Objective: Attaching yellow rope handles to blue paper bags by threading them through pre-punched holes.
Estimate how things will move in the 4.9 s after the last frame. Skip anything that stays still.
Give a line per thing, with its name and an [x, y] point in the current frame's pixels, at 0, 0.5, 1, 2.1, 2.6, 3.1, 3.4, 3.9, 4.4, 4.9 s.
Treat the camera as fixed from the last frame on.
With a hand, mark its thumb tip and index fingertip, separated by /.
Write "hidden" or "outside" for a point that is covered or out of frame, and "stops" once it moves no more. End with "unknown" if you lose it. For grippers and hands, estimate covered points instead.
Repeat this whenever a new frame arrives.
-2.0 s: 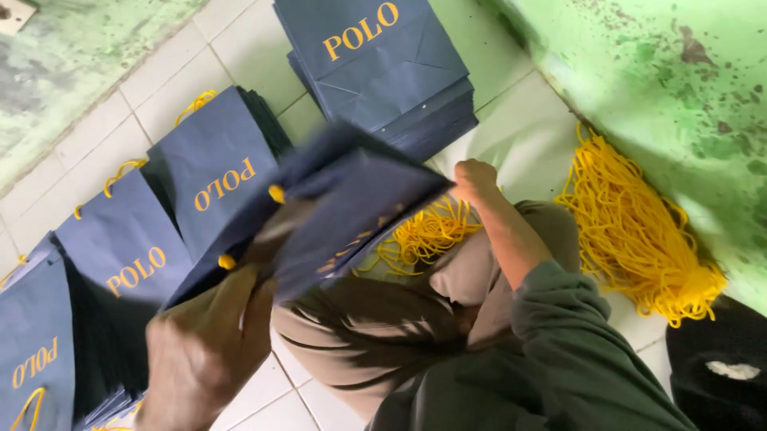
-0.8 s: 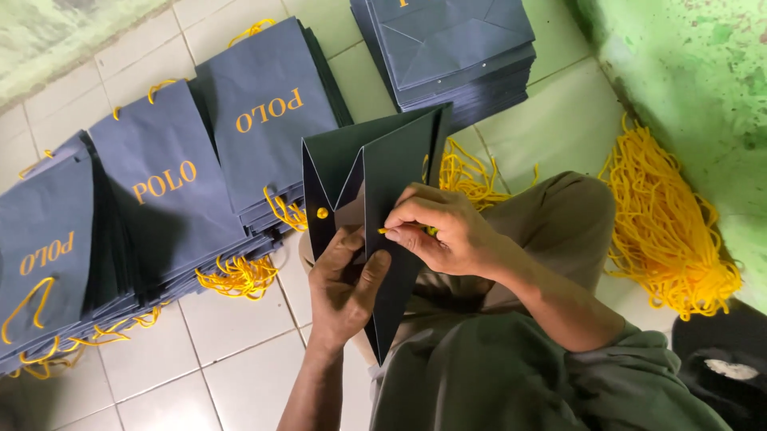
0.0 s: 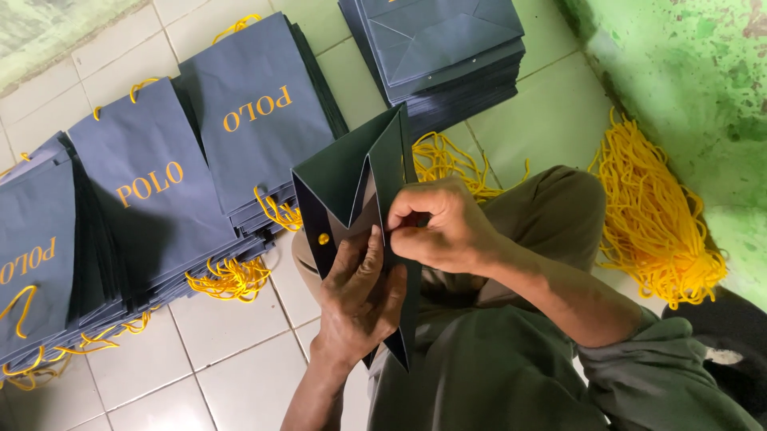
blue POLO paper bag: [363, 206] [365, 207] [369, 200] [405, 205] [409, 206] [404, 203] [410, 208] [405, 207] [401, 205] [400, 212]
yellow rope handle: hidden hidden hidden [394, 196] [399, 196] [400, 198] [400, 200] [406, 214] [413, 217] [409, 207]
left hand: [399, 272]/[384, 230] [379, 239]/[390, 236] [377, 221]/[387, 217] [400, 206]/[402, 209] [398, 202]/[396, 197] [391, 193]/[396, 191] [395, 198]/[396, 205] [412, 217]/[406, 214] [408, 218]/[408, 220] [390, 210]/[387, 218]
right hand: [397, 236]/[400, 236] [390, 222]/[383, 237] [399, 223]/[378, 205] [412, 193]/[392, 201] [407, 193]/[405, 200] [409, 182]/[395, 191] [407, 189]/[412, 202] [403, 206]/[396, 217] [409, 218]/[424, 218] [417, 197]/[426, 203]

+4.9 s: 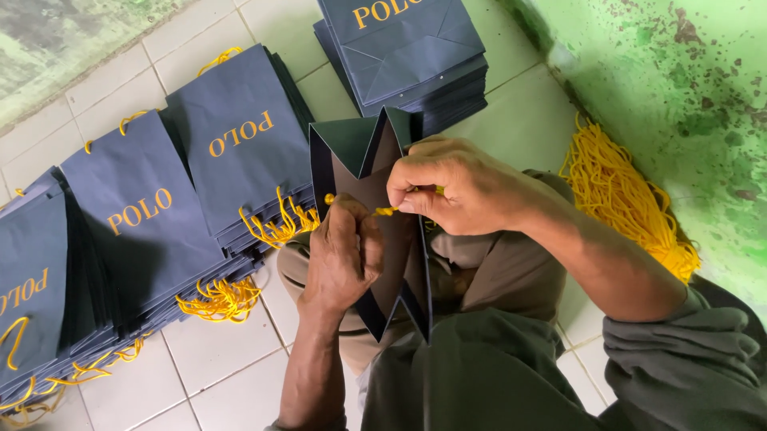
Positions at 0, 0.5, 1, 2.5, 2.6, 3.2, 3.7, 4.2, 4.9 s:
blue POLO paper bag: [378, 215] [386, 220] [393, 217] [348, 198] [352, 199] [360, 202] [356, 192] stops
yellow rope handle: [386, 211] [382, 212] [402, 212] [438, 205] [429, 211] [426, 178] [407, 187] stops
left hand: [368, 215]/[367, 224] [366, 221]/[372, 202] [402, 216]/[398, 213] [362, 273]/[357, 239] [368, 275]/[363, 239] [373, 264]/[371, 262] [386, 272]/[384, 259] [398, 278]/[392, 251] [379, 259]/[391, 246]
right hand: [392, 201]/[400, 205] [390, 199]/[402, 207] [404, 193]/[420, 203] [563, 235]/[556, 233] [550, 259]/[537, 248] [405, 246]/[404, 247] [392, 242]/[385, 243] [394, 231]/[398, 245] [401, 229]/[408, 244]

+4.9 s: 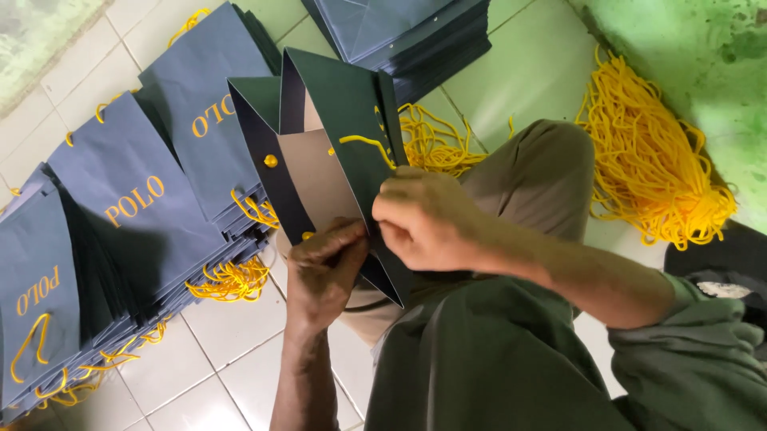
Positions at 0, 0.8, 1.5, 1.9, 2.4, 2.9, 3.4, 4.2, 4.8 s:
blue POLO paper bag: [333, 170] [331, 177] [360, 166] [344, 170] [347, 175] [353, 169] [386, 150] [397, 132] [409, 128]
yellow rope handle: [386, 156] [382, 162] [399, 152] [391, 151] [395, 157] [399, 161] [439, 149] [454, 132] [449, 135]
left hand: [368, 243]/[378, 229] [376, 233]/[376, 228] [372, 222]/[383, 223] [387, 231]/[391, 234] [385, 229]/[392, 234] [379, 222]/[391, 234] [363, 211]/[370, 225] [393, 209]/[389, 216] [393, 204]/[394, 214]
right hand: [386, 210]/[395, 227] [390, 211]/[373, 225] [400, 222]/[376, 179] [404, 220]/[390, 174] [409, 209]/[378, 202] [388, 245]/[377, 191] [431, 207]/[421, 213] [413, 188]/[386, 190] [399, 196]/[393, 205]

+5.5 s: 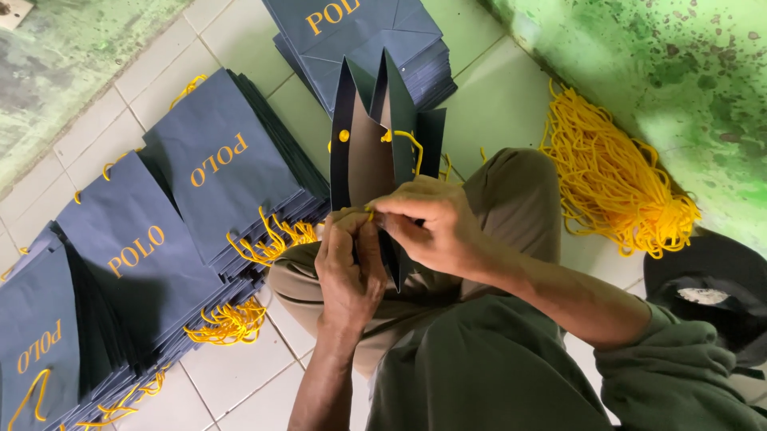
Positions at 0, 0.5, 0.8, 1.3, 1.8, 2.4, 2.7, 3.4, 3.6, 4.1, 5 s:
blue POLO paper bag: [381, 162] [383, 165] [380, 165] [375, 167] [372, 174] [367, 174] [377, 172] [373, 182] [371, 177] [331, 232] [334, 175]
yellow rope handle: [419, 162] [414, 162] [414, 162] [411, 157] [406, 164] [418, 159] [415, 157] [412, 193] [412, 181] [296, 170] [325, 143]
left hand: [366, 219]/[373, 219] [366, 227]/[368, 229] [378, 232]/[377, 226] [379, 238]/[370, 237] [381, 240]/[381, 244] [361, 238]/[364, 239] [392, 238]/[391, 228] [419, 268]/[377, 215] [408, 252]/[373, 202] [285, 284]/[271, 196] [358, 302]/[279, 232]
right hand: [381, 207]/[373, 213] [380, 223]/[381, 226] [376, 226]/[379, 223] [377, 232]/[366, 240] [385, 241]/[390, 237] [396, 224]/[397, 219] [391, 226]/[395, 221] [432, 159]/[431, 178] [403, 193]/[402, 171] [282, 154]/[248, 94] [421, 233]/[420, 205]

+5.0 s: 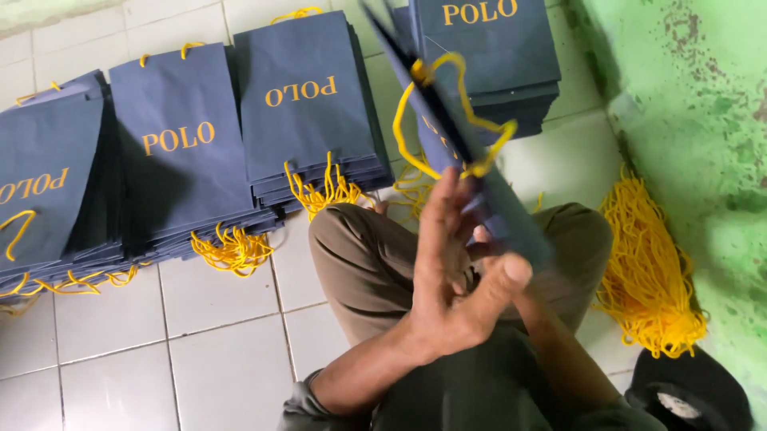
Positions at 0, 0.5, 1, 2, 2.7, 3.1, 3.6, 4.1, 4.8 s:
blue POLO paper bag: [461, 150] [564, 166] [434, 249] [294, 88] [301, 106] [312, 106] stops
yellow rope handle: [473, 117] [468, 211] [462, 309] [321, 186] [321, 184] [330, 203] stops
left hand: [517, 270]/[457, 172] [460, 285]/[397, 206] [416, 280]/[424, 255] [237, 121]/[230, 130] [303, 179]/[287, 173] [267, 174]/[254, 180] [277, 186]/[267, 185] [285, 174]/[262, 163] [307, 217]/[285, 179]
right hand: [475, 241]/[487, 217] [668, 192]/[644, 185] [424, 78]/[392, 84] [354, 105]/[361, 104] [353, 131]/[359, 125] [370, 146]/[380, 144] [370, 142]/[388, 135] [369, 188]/[362, 146] [371, 195]/[359, 159]

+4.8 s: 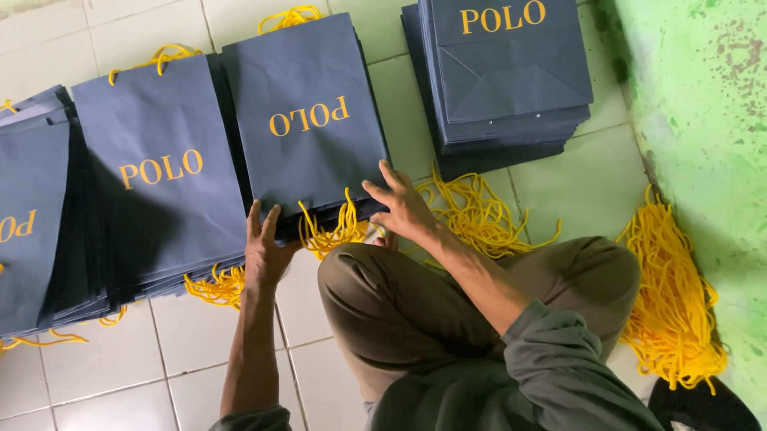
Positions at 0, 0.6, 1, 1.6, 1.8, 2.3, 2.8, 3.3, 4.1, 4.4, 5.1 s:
blue POLO paper bag: [506, 30] [506, 30] [506, 30] [510, 24] [521, 23] [511, 108] [473, 262] [690, 223] [482, 313] [429, 273] [390, 287]
left hand: [305, 246]/[278, 207] [326, 240]/[296, 193] [456, 149]/[460, 120] [471, 155]/[465, 116] [464, 161]/[451, 139] [428, 219]/[439, 198] [415, 319]/[409, 291] [447, 273]/[417, 226] [451, 363]/[453, 315] [363, 327]/[388, 309] [357, 325]/[346, 340]
right hand: [375, 222]/[363, 185] [398, 219]/[398, 180] [562, 114]/[593, 95] [549, 131]/[561, 120] [553, 127]/[558, 129] [520, 205]/[520, 209] [625, 318]/[587, 293] [606, 336]/[608, 337] [496, 384]/[485, 347] [441, 363]/[443, 333] [522, 207]/[531, 211]

